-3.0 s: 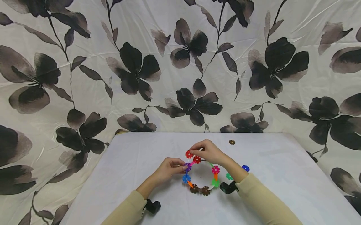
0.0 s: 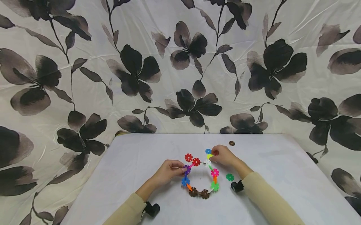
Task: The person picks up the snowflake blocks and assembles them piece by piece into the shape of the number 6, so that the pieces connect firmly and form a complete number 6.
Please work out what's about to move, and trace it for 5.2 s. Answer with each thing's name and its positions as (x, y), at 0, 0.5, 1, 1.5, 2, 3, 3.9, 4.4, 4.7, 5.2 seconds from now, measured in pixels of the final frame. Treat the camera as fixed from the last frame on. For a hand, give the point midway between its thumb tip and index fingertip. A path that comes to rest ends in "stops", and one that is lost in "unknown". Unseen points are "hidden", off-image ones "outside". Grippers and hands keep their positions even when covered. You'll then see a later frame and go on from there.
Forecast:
yellow snowflake block: (210, 156) (210, 157) (212, 157) (214, 153) (205, 150) (193, 150) stops
right hand: (204, 156) (205, 156) (208, 156) (209, 152) (200, 149) (187, 148) (185, 149) stops

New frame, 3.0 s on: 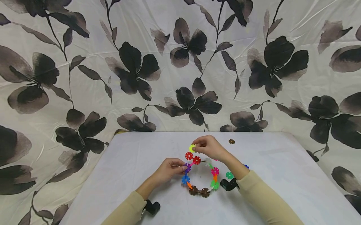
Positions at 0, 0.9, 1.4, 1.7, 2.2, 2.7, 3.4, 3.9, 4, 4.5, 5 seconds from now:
yellow snowflake block: (192, 148) (191, 148) (190, 150) (191, 149) (191, 149) (191, 150) (190, 152) (191, 152) (190, 153) (191, 155) (190, 157)
right hand: (187, 147) (184, 147) (182, 149) (184, 149) (184, 149) (183, 152) (201, 149) (212, 156) stops

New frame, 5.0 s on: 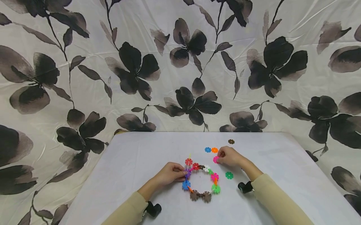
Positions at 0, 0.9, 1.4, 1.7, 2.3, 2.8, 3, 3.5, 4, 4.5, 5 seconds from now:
pink snowflake block: (217, 159) (202, 154) (194, 154) (192, 155) (193, 152) (192, 152) stops
left hand: (182, 173) (179, 163) (182, 163) stops
right hand: (212, 158) (198, 155) (190, 153) (188, 154) (188, 151) (187, 150) (187, 150) stops

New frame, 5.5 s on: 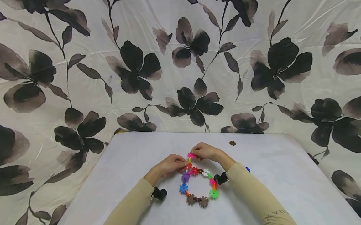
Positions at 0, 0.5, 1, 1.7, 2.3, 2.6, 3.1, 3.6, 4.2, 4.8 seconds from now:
dark blue snowflake block: (246, 169) (246, 169) (246, 169) (246, 169) (246, 169) (246, 169) (247, 171) (234, 163) (202, 154) (194, 154)
left hand: (183, 164) (182, 165) (182, 165) (182, 165) (182, 165) (181, 165) (181, 165) (179, 156) (181, 156) (183, 157)
right hand: (186, 153) (185, 155) (185, 155) (186, 155) (217, 153) (231, 162) (242, 171) (228, 163) (199, 154) (191, 154)

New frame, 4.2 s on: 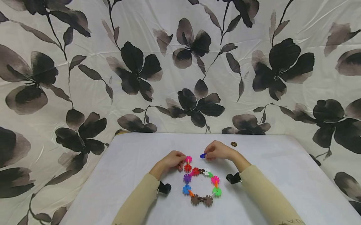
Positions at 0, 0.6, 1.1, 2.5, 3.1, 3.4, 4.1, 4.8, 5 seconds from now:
dark blue snowflake block: (203, 156) (195, 156) stops
right hand: (200, 155) (192, 155) (191, 155) (188, 154) (187, 155) (186, 155) (193, 151) (211, 152) (212, 152)

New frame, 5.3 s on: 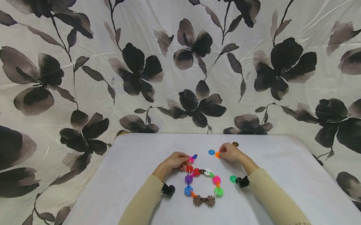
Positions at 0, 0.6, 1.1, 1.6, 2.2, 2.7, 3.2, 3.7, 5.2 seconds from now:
orange snowflake block: (218, 154) (215, 158) (203, 154) (200, 153) (199, 154) stops
right hand: (214, 153) (210, 156) (199, 153) (197, 153) (196, 154) (196, 155) (195, 155) (201, 154) (227, 177)

